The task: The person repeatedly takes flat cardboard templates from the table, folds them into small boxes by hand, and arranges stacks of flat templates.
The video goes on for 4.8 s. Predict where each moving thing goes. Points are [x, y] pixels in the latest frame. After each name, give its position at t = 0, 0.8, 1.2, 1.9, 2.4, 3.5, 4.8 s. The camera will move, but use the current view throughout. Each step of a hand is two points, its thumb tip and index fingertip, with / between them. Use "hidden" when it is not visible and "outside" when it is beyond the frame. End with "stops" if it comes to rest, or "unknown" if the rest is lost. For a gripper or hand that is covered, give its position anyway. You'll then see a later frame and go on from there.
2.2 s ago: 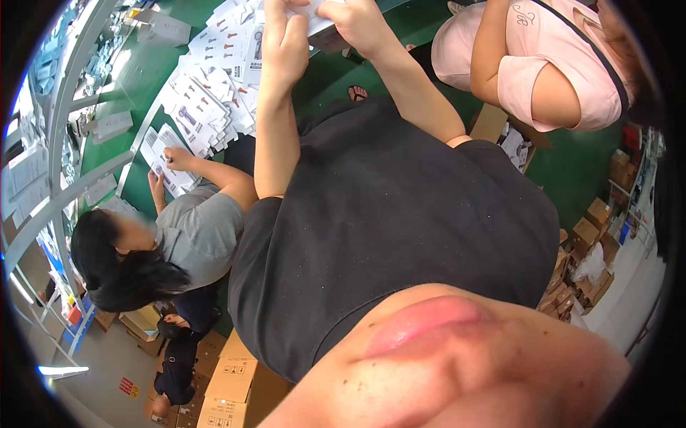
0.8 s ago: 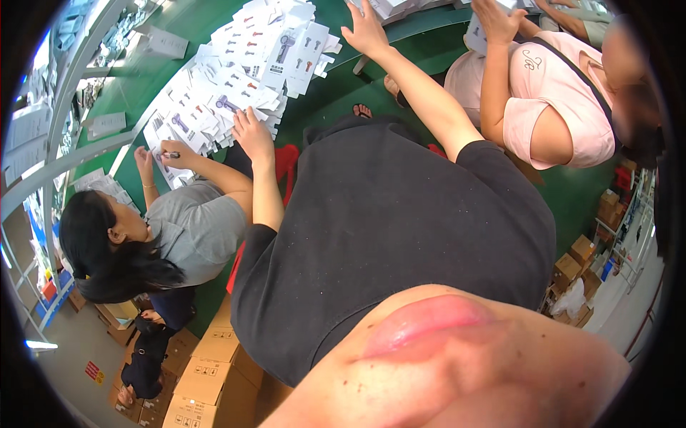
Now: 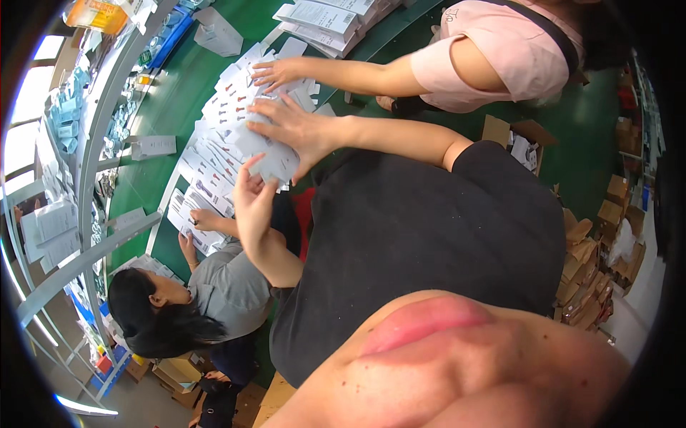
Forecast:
white printed product box: [270, 148] [290, 170] [270, 114] [280, 165] [246, 182] [269, 131] [291, 46]
left hand: [270, 181]/[256, 153] [265, 146]/[259, 137] [258, 148]/[237, 143] [281, 160]/[276, 149] [282, 162]/[251, 137] [258, 129]/[252, 105] [282, 152]/[250, 150]
right hand: [293, 168]/[249, 122] [280, 157]/[262, 127] [304, 128]/[298, 114] [309, 164]/[267, 137] [287, 155]/[278, 120] [285, 113]/[273, 98] [309, 66]/[302, 53]

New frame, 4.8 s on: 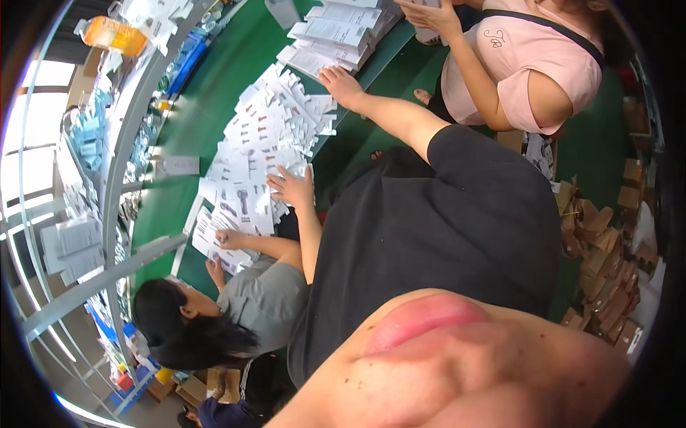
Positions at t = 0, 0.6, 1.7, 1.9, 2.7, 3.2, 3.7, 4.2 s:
white printed product box: [311, 64] [318, 53] [327, 47] stops
white printed product box: [281, 182] [273, 181] [280, 129] [288, 135] [297, 153] [301, 156] [324, 113] [308, 150]
left hand: [308, 169]/[276, 168] [298, 173]/[272, 171] [299, 157]/[286, 142] [304, 158]/[299, 146] [304, 185]/[300, 167] [289, 158]/[259, 132] [306, 151]/[249, 129] [325, 166]/[263, 142]
right hand: [328, 84]/[320, 71] [328, 73]/[319, 60] [304, 172]/[288, 97] [316, 173]/[300, 100] [332, 179]/[294, 132] [325, 162]/[304, 112] [331, 57]/[309, 63] [328, 112]/[306, 126]

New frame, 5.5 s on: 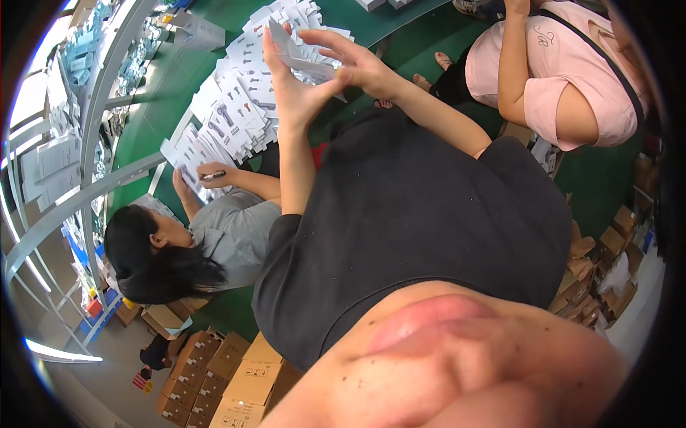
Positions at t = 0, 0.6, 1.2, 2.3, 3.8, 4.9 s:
white printed product box: [303, 58] [317, 57] [330, 77] [314, 56] [364, 3] [326, 9]
white printed product box: hidden hidden hidden hidden [283, 78] [294, 105]
left hand: [353, 82]/[270, 32] [302, 74]/[289, 45] [321, 111]/[316, 83] [305, 63]/[286, 36] [315, 97]/[288, 83] [285, 134]/[266, 122]
right hand: [328, 71]/[308, 35] [316, 85]/[344, 16] [331, 101]/[318, 34] [324, 46]/[309, 29] [357, 17]/[351, 2] [306, 128]/[269, 93]

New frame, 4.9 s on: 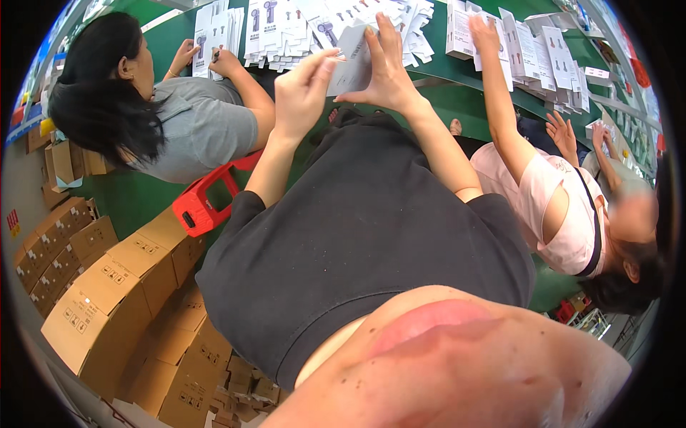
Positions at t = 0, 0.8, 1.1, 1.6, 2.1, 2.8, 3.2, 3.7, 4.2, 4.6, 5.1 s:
white printed product box: [353, 59] [364, 64] [376, 77] [366, 72] [366, 80] [393, 86] [393, 44] [461, 40] [457, 26] [468, 21] [517, 56]
stack of folded white boxes: [525, 56] [525, 56] [525, 56] [525, 56] [525, 56] [525, 56] [525, 56] [525, 56] [525, 56] [525, 46] [538, 72]
left hand: [329, 72]/[324, 49] [339, 80]/[308, 11] [366, 120]/[338, 40] [347, 71]/[357, 44] [353, 87]/[359, 72] [390, 124]/[391, 68] [387, 68]/[374, 21] [339, 76]/[352, 57] [336, 78]/[350, 61] unknown
right hand: [342, 83]/[354, 33] [367, 71]/[380, 31] [381, 76]/[380, 55] [373, 71]/[367, 44] [370, 81]/[365, 48] [394, 91]/[396, 62] [403, 56]/[405, 31] [447, 36]/[464, 27] [415, 29]/[419, 23] [431, 28]/[442, 19] [491, 48]/[494, 44]

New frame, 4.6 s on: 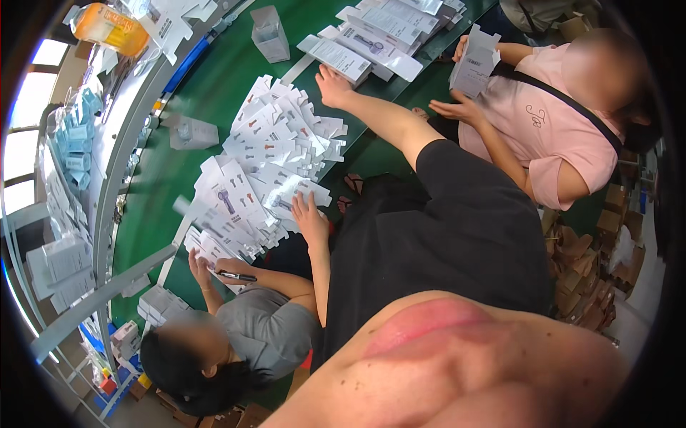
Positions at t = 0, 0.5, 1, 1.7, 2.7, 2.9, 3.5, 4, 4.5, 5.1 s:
white printed product box: [334, 58] [389, 29] hidden hidden hidden hidden hidden hidden hidden hidden
white printed product box: [294, 195] [293, 198] [302, 169] [311, 204] [329, 177] [314, 170] [311, 160] [315, 135] [374, 48] [374, 48]
white printed product box: hidden hidden hidden hidden hidden hidden hidden hidden [246, 185] [265, 222]
stack of folded white boxes: [384, 34] [415, 25] [432, 5] stops
right hand: [324, 91]/[321, 75] [371, 47]/[368, 40] [335, 61]/[331, 49] [328, 221]/[287, 183] [324, 189]/[308, 168] [310, 178]/[298, 159] [304, 164]/[293, 153] [325, 150]/[314, 111] [372, 84]/[377, 61] [315, 208]/[289, 190]

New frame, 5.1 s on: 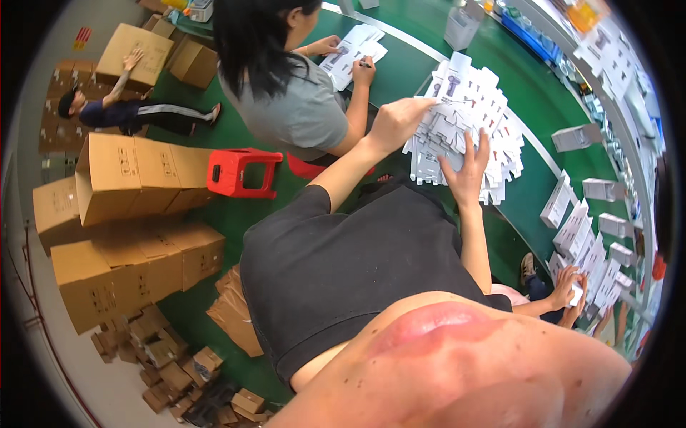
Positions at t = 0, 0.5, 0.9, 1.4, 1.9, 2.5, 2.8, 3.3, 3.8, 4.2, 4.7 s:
white printed product box: [446, 107] [447, 144] [470, 160] [503, 191] [501, 213] [492, 189] hidden hidden hidden hidden hidden
white printed product box: hidden hidden hidden hidden hidden hidden [472, 158] [472, 163] [451, 148] [434, 143] [466, 154]
left hand: [424, 117]/[435, 105] [414, 149]/[435, 133] [461, 132]/[474, 112] [499, 186]/[518, 177] [495, 208]/[509, 209] [462, 190]/[484, 178] [441, 128]/[453, 118] [439, 149]/[453, 117] [427, 148]/[447, 134] [424, 139]/[434, 117] [470, 160]/[487, 131]
right hand: [444, 155]/[469, 130] [419, 163]/[446, 113] [453, 169]/[498, 143] [510, 199]/[524, 190] [499, 221]/[517, 212] [480, 198]/[507, 193] [522, 206]/[530, 204] [469, 185]/[472, 179] [450, 164]/[470, 147] [430, 162]/[476, 137] [482, 166]/[495, 146]

